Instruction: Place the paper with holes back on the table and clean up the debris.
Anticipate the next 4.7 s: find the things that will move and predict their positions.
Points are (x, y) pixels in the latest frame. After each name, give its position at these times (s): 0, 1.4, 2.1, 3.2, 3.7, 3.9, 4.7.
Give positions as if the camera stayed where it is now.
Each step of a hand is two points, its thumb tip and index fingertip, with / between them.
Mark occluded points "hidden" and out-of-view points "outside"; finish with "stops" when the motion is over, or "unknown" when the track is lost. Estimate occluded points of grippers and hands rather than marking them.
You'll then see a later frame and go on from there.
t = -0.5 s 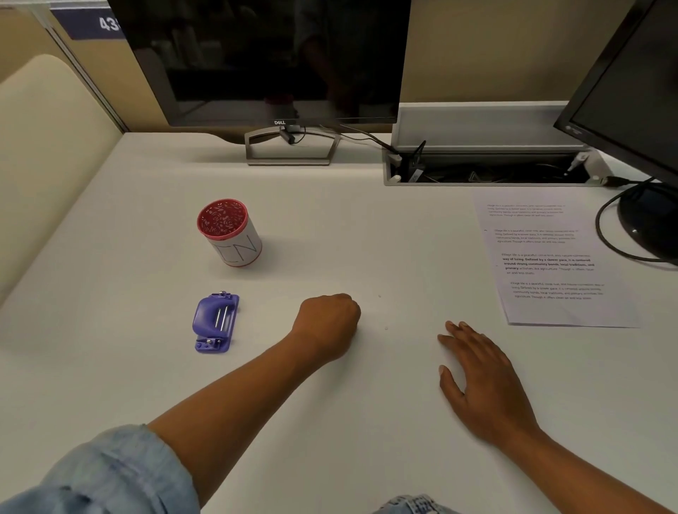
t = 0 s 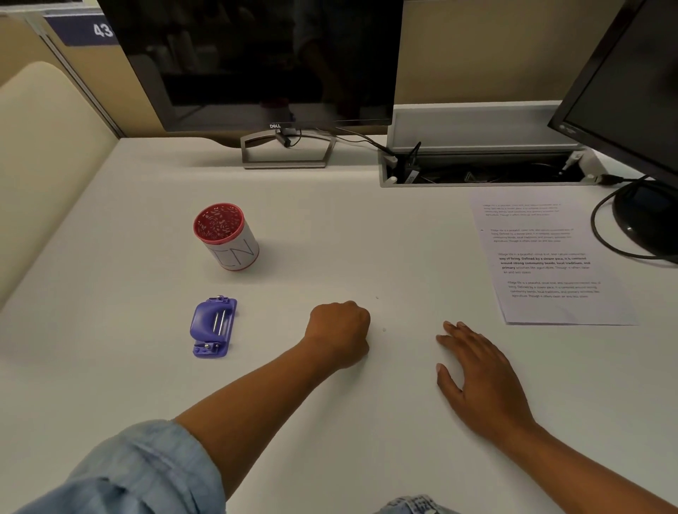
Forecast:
left hand: (349, 331)/(347, 334) (217, 227)/(211, 231) (214, 222)/(210, 219) (299, 338)/(283, 313) stops
right hand: (441, 369)/(439, 342) (386, 326)/(385, 332) (263, 231)/(257, 234) (391, 280)/(382, 282) (384, 294)/(387, 300) (388, 292)/(388, 298) (365, 250)/(364, 257)

